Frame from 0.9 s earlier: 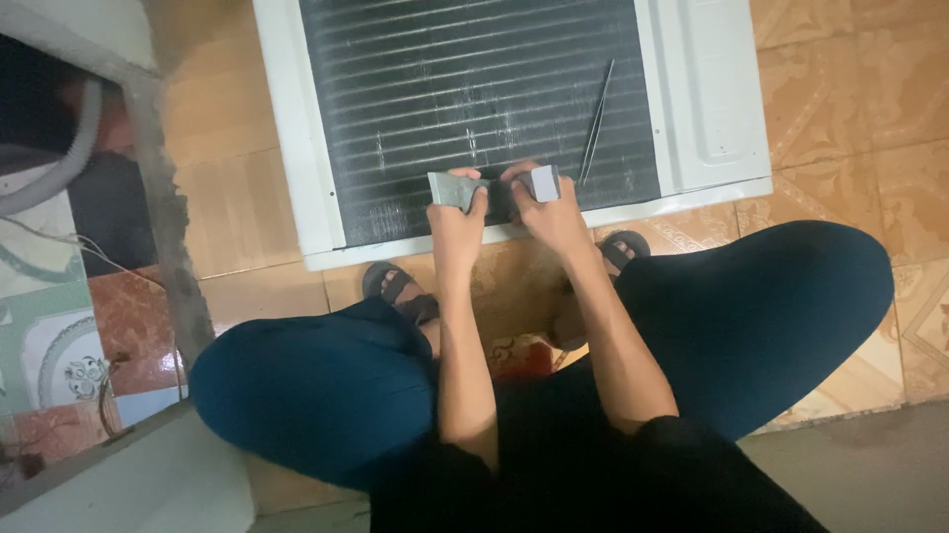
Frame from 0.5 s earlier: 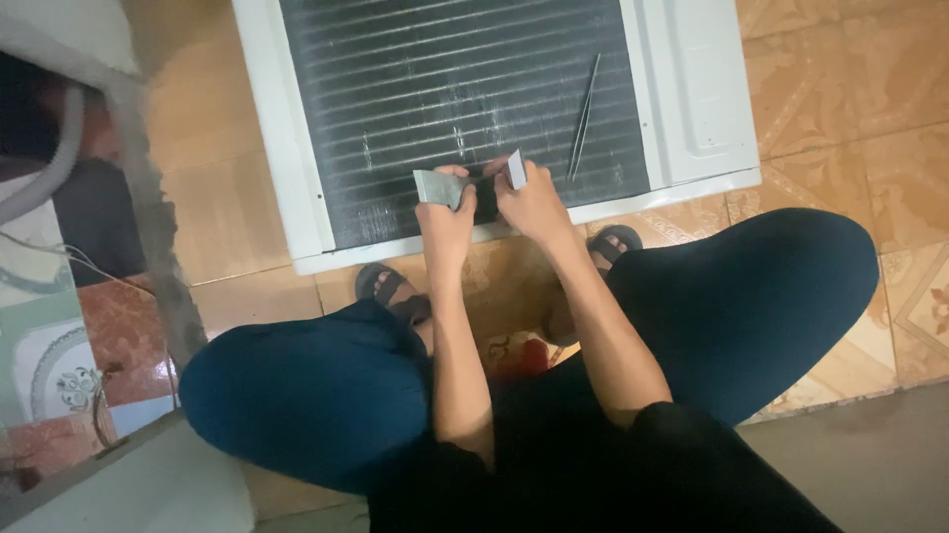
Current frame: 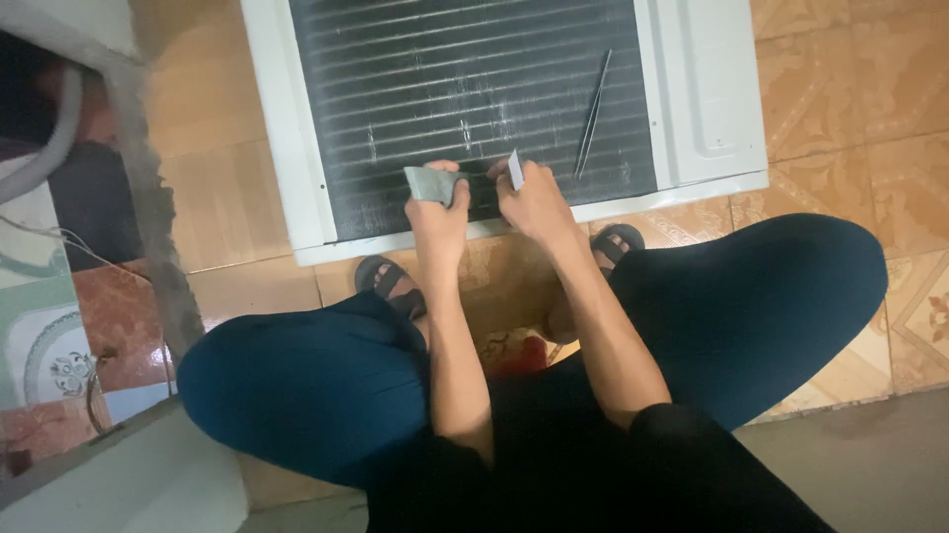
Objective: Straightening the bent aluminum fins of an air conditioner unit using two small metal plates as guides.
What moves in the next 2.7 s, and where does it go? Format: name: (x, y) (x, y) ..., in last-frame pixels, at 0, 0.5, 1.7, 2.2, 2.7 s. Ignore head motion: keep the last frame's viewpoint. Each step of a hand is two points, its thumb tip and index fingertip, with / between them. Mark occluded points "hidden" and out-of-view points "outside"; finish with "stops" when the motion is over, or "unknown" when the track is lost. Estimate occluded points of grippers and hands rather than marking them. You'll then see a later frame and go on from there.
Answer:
gray-green metal plate: (432, 185) (403, 190) stops
silver-white metal plate: (515, 170) (521, 176) (515, 182) (497, 175) (506, 190)
left hand: (461, 180)/(456, 167) (430, 186)/(425, 173) (436, 186)/(431, 171) (437, 187)/(430, 172) (433, 195)/(428, 177)
right hand: (495, 172)/(496, 177) (502, 186)/(481, 177) (500, 183)/(482, 178) (488, 182)/(476, 182) (494, 193)/(478, 186)

